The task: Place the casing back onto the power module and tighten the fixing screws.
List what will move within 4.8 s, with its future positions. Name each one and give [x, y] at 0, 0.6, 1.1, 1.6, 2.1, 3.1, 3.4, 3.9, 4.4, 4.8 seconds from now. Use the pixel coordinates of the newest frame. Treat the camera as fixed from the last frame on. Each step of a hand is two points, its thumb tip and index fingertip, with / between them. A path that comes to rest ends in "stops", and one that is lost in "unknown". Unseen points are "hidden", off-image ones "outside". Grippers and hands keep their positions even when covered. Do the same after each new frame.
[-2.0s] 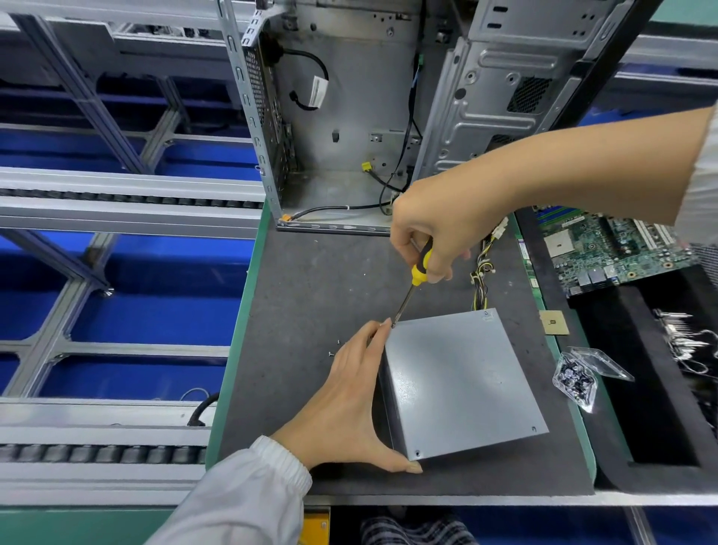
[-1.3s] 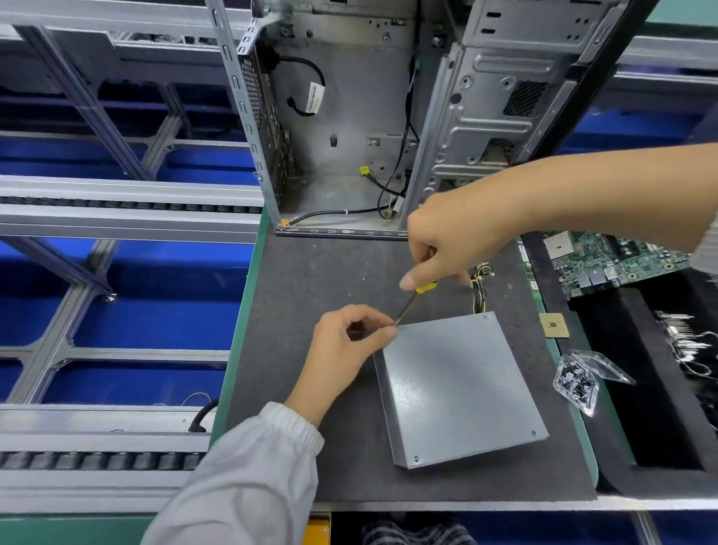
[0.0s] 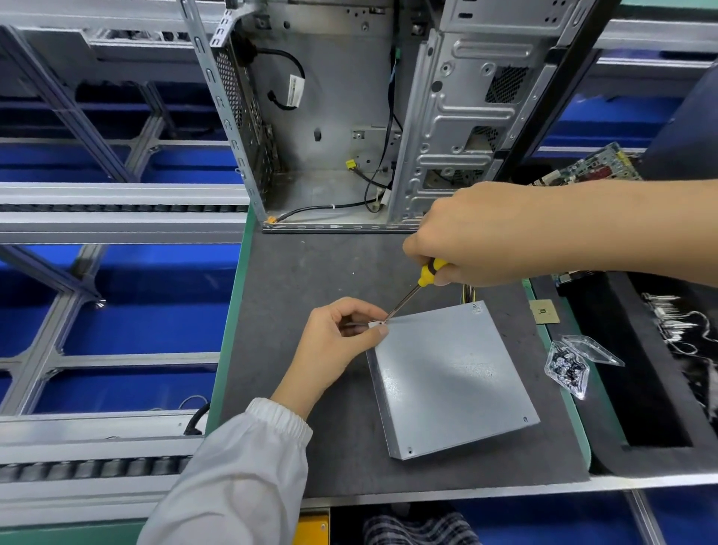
yellow and black screwdriver: [425, 279] [421, 279] [420, 279] [412, 281] stops
right hand: [430, 274]/[433, 259] [426, 273]/[430, 257] [423, 275]/[430, 259] [418, 271]/[426, 258] stops

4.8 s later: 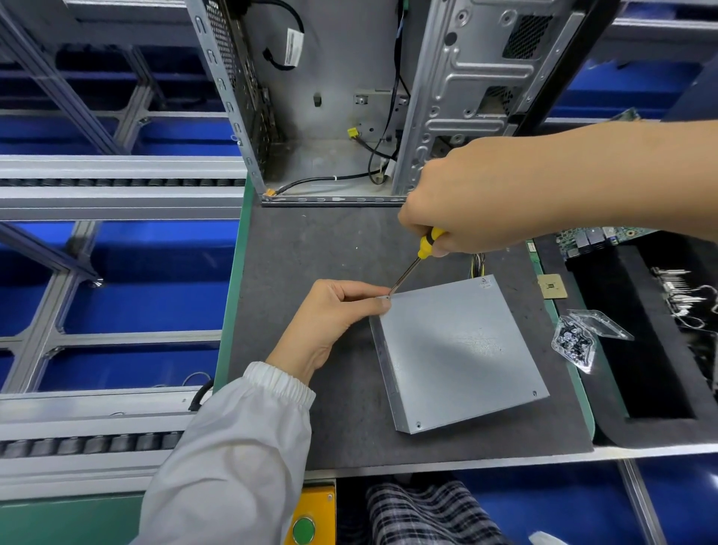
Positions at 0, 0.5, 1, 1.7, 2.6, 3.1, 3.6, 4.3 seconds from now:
yellow and black screwdriver: [424, 251] [423, 251] [423, 255] [430, 255] [455, 289] [426, 298] [455, 279] [458, 279]
small silver screw: [387, 297] [386, 298] [389, 295] [392, 292] [378, 301] hidden hidden [377, 256]
left hand: [386, 304]/[392, 292] [384, 306]/[391, 290] [385, 302]/[389, 289] [385, 301]/[392, 287] [384, 310]/[373, 298] [382, 292]/[379, 317] [363, 243]/[379, 258] [368, 241]/[393, 252]
right hand: [428, 247]/[442, 231] [430, 245]/[441, 230] [430, 247]/[437, 232] [431, 254]/[443, 240] [458, 298]/[461, 297] [430, 307]/[430, 305] [459, 287]/[459, 285] [466, 281]/[461, 290]

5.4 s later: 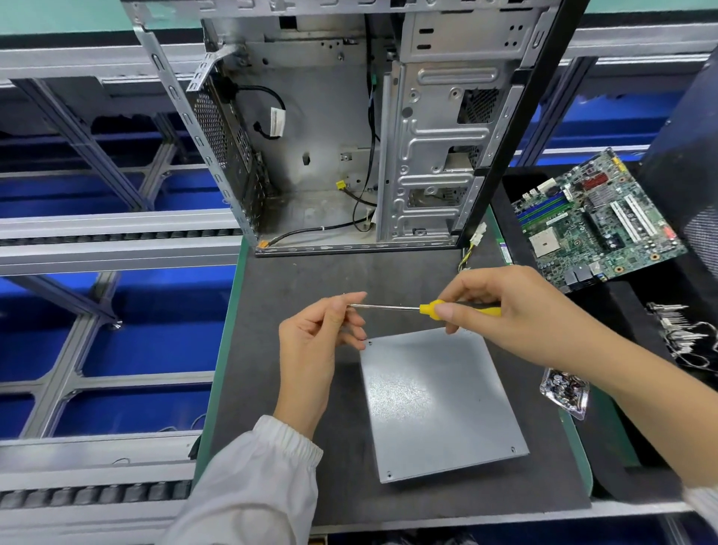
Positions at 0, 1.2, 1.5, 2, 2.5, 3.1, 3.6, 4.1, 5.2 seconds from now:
yellow and black screwdriver: [430, 309] [405, 304] [401, 305] [397, 305] [395, 304] [385, 299] [379, 305] stops
small silver screw: [350, 306] [363, 343] [363, 342] [362, 344] [363, 345] [360, 347] [359, 345] hidden [357, 347]
left hand: [339, 295]/[365, 294] [377, 355]/[379, 332] [376, 354]/[378, 330] [379, 356]/[355, 342] [378, 357]/[366, 346] [376, 352]/[364, 335] [372, 339]/[368, 345] [374, 341]/[370, 343] [376, 348]/[371, 339]
right hand: [431, 309]/[434, 319] [397, 306]/[410, 293] [393, 306]/[406, 293] [389, 308]/[403, 293] [387, 308]/[403, 292] [371, 307]/[391, 289] [375, 307]/[365, 290] [384, 294]/[379, 296] [369, 304]/[373, 288]

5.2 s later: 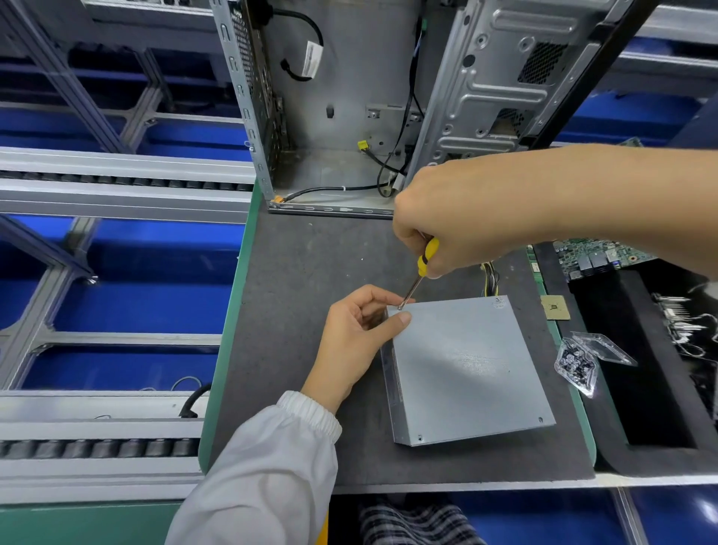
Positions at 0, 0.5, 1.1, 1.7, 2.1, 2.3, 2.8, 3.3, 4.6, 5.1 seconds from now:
yellow and black screwdriver: [423, 267] [432, 273] [434, 275] [431, 269] [428, 267] [431, 270] [429, 263] [427, 263] [437, 277] [439, 273]
small silver screw: hidden hidden hidden hidden hidden hidden hidden [341, 330] [360, 295] [364, 294]
left hand: [407, 314]/[402, 304] [406, 314]/[404, 306] [408, 315]/[403, 305] [406, 319]/[405, 301] [404, 318]/[403, 303] [406, 318]/[405, 301] [407, 320]/[406, 300] [346, 341]/[333, 326] [357, 294]/[356, 301] [359, 301]/[363, 294]
right hand: [419, 263]/[422, 247] [409, 257]/[437, 251] [410, 274]/[442, 243] [436, 260]/[442, 245] [432, 268]/[436, 242] [393, 258]/[434, 228] [421, 275]/[427, 227] [435, 261]/[431, 228] [413, 251]/[454, 232] [418, 264]/[442, 230]

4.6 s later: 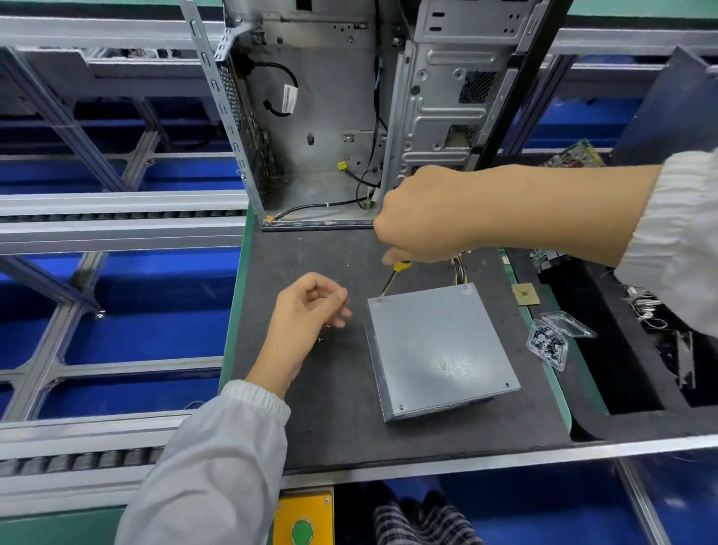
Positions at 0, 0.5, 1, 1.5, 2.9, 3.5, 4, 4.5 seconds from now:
yellow and black screwdriver: [401, 266] [405, 265] [406, 264] [410, 268] [449, 278] [467, 308] [493, 371] [478, 374]
small silver screw: [342, 292] [345, 291] [358, 293] [353, 299] [367, 299] [379, 317] [417, 400] [410, 413]
left hand: [339, 291]/[339, 297] [341, 297]/[344, 291] [354, 301]/[355, 289] [352, 305]/[351, 298] [360, 304]/[366, 295] [374, 331]/[369, 306] [412, 413]/[407, 362] [410, 409]/[408, 362]
right hand: [379, 247]/[409, 228] [386, 259]/[405, 229] [407, 265]/[409, 241] [412, 263]/[401, 246] [441, 294]/[461, 279] [457, 318]/[475, 316] [484, 388]/[505, 373] [473, 393]/[496, 368]

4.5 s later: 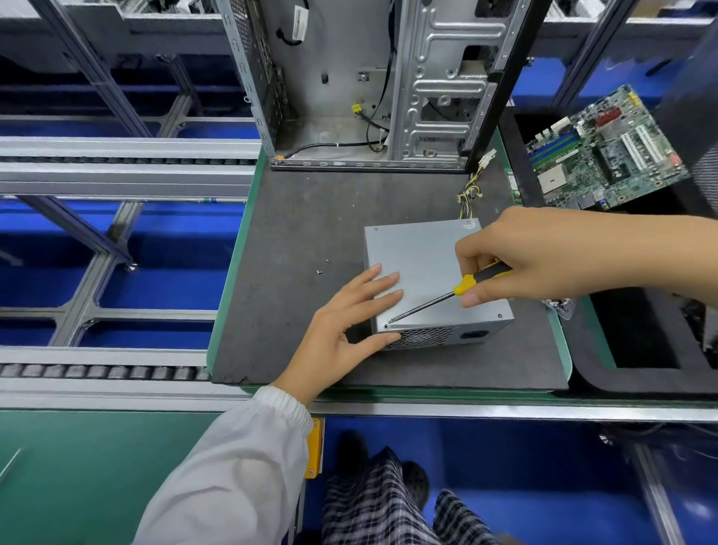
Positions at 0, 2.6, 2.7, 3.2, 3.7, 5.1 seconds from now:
yellow and black screwdriver: [463, 285] [407, 295] [403, 295] [391, 300] [388, 308] [457, 288]
small silver screw: [390, 321] [384, 327] [384, 326] [379, 326] [379, 327] [400, 308]
left hand: [397, 330]/[398, 286] [395, 328]/[395, 287] [393, 329]/[394, 289] [395, 328]/[398, 291] [341, 268]/[341, 244] [376, 183]/[389, 176]
right hand: [455, 302]/[484, 281] [412, 276]/[408, 255] [413, 264]/[391, 255] [415, 240]/[419, 257] [427, 247]/[424, 272] [450, 270]/[486, 295]

